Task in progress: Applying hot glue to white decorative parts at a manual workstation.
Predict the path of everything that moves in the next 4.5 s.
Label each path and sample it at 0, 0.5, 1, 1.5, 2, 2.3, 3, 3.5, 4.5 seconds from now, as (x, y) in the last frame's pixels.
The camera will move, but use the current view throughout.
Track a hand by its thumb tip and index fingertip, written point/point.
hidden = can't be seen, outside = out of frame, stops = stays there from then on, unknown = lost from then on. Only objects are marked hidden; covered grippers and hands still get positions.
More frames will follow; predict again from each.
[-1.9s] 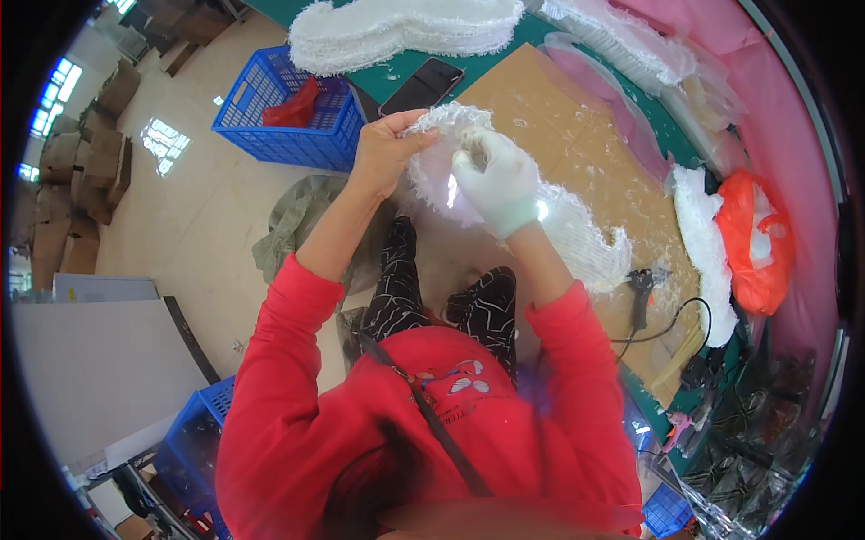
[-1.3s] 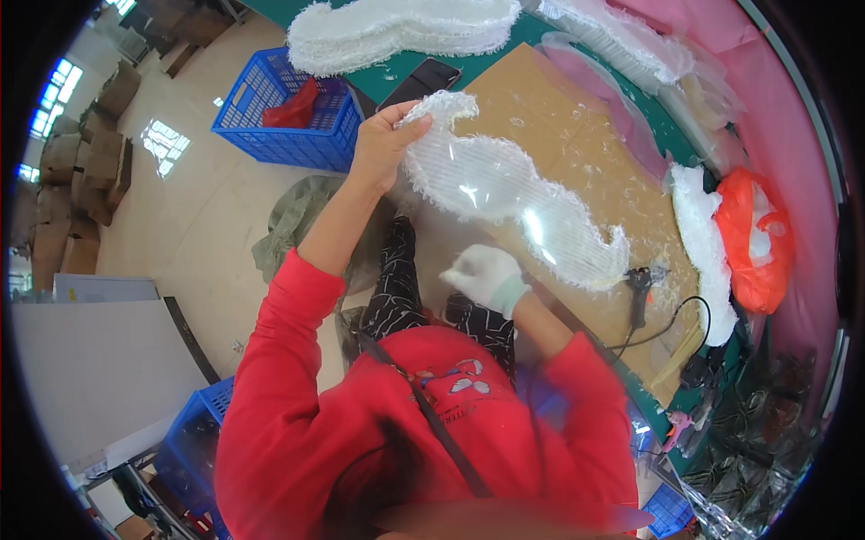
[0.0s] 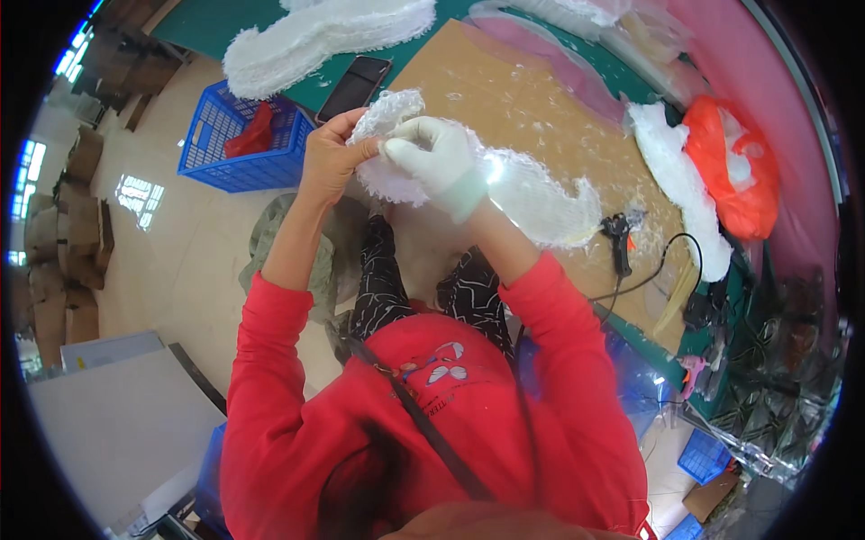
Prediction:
white fringed mustache-shaped piece: (497, 178) (474, 171) (464, 146) (417, 133) (452, 111) (494, 145) (471, 201) (462, 207) (459, 211)
left hand: (384, 142)/(375, 112) (363, 122)/(359, 101) (317, 75)/(311, 55) (250, 84)/(250, 67) (275, 111)/(277, 96) (335, 103)/(306, 76) (469, 122)/(484, 89) (451, 117)/(467, 105) (456, 108)/(452, 122)
right hand: (391, 147)/(392, 144) (414, 251)/(407, 245) (450, 262)/(440, 242) (493, 226)/(481, 212) (557, 187)/(555, 181) (572, 183)/(568, 174) (527, 182)/(520, 185) (510, 185)/(504, 186) (502, 193)/(498, 190)

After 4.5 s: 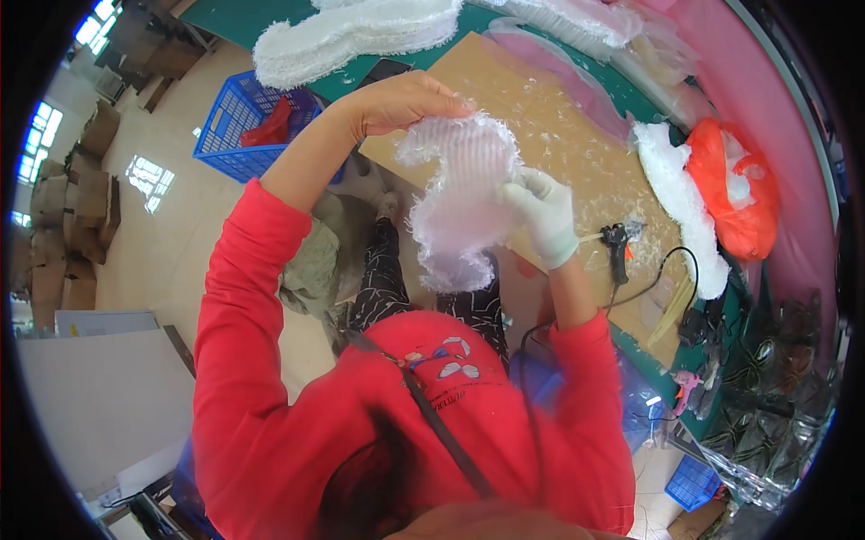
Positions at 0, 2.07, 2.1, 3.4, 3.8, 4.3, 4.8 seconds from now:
white fringed mustache-shaped piece: (465, 202) (547, 143) (553, 156) (501, 220) (499, 223) stops
black hot glue gun: (616, 240) (692, 256) (696, 265) (512, 128) (505, 130) (498, 134) (523, 135)
left hand: (468, 107)/(464, 121) outside outside (469, 98)/(475, 102) (467, 99)/(474, 104) (465, 102)/(473, 106) (468, 109)/(472, 110)
right hand: (506, 189)/(502, 186) (684, 271)/(675, 264) (687, 276)/(678, 267) (497, 141)/(498, 138) (489, 145)/(492, 140) (484, 145)/(489, 143) (504, 143)/(505, 139)

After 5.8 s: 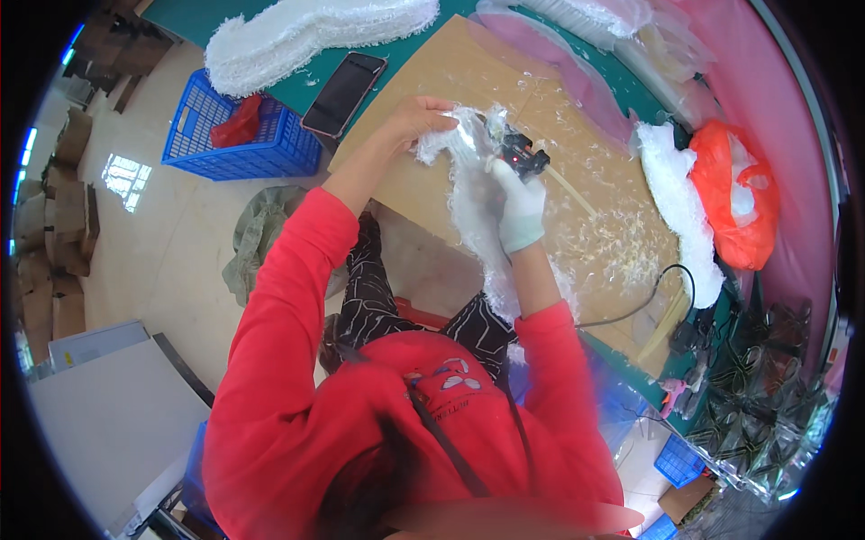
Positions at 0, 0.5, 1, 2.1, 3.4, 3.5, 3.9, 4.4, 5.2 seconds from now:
black hot glue gun: (516, 151) (511, 148) (512, 147) (512, 150) (528, 164) (528, 164) (522, 162) (527, 164) (533, 170)
left hand: (454, 114)/(454, 113) (455, 93)/(461, 111) (457, 93)/(467, 111) (454, 93)/(466, 113) (474, 104)/(470, 115) (475, 98)/(470, 115) (485, 115)/(473, 117) (483, 121)/(474, 119) (487, 99)/(477, 124)
right hand: (497, 164)/(495, 159) (494, 155)/(490, 154) (493, 152)/(488, 155) (489, 156)/(489, 159) (511, 166)/(504, 167) (510, 167)/(504, 167) (502, 167)/(497, 171) (505, 170)/(502, 172) (511, 173)/(506, 174)

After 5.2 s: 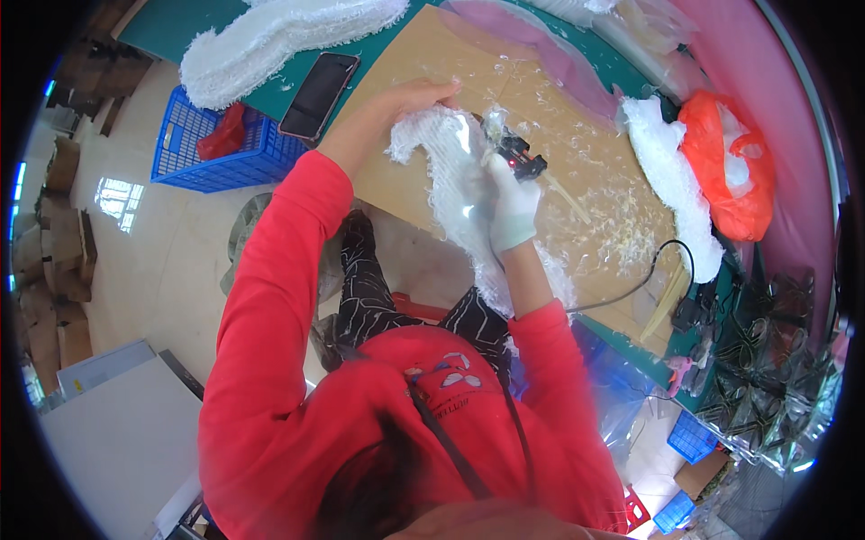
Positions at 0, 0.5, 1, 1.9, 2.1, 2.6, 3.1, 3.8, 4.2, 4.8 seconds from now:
black hot glue gun: (516, 154) (503, 149) (507, 152) (531, 167) (527, 166) (526, 166) (526, 167) (529, 170) stops
left hand: (464, 86)/(457, 113) (469, 83)/(459, 112) (465, 85)/(455, 114) (476, 96)/(458, 114) (472, 112)/(457, 117) (475, 114)/(461, 118) (469, 131)/(457, 128) (472, 139)/(456, 127) (480, 127)/(464, 126) (453, 96)/(447, 111)
right hand: (494, 159)/(490, 161) (481, 158)/(482, 162) (486, 161)/(487, 167) (511, 169)/(505, 171) (511, 168)/(505, 171) (508, 169)/(502, 171) (505, 171)/(502, 172) (509, 172)/(504, 172) (507, 174)/(504, 174) (515, 172)/(509, 171)

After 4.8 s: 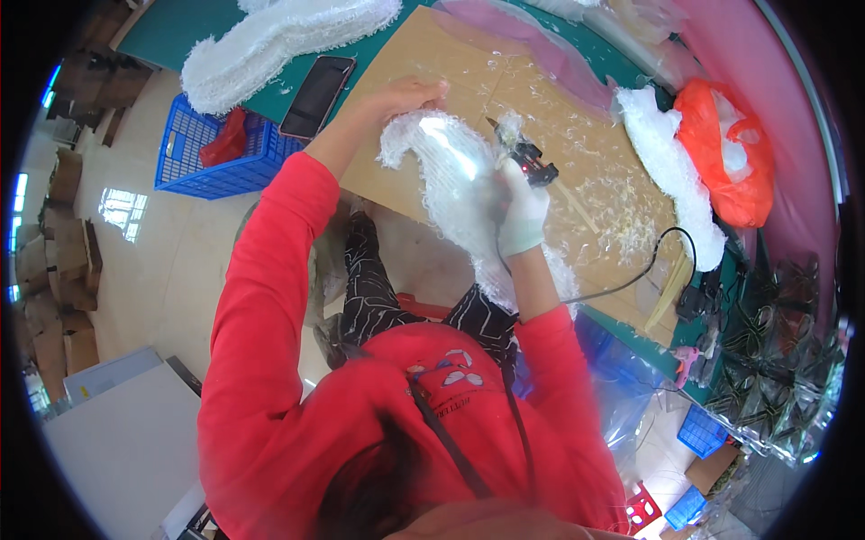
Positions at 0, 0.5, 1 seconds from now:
black hot glue gun: (528, 159) (603, 172) (594, 192)
left hand: (448, 93)/(442, 108) (426, 114)/(435, 104) (421, 112)/(431, 92)
right hand: (511, 164)/(505, 164) (588, 182)/(603, 183) (589, 206)/(609, 192)

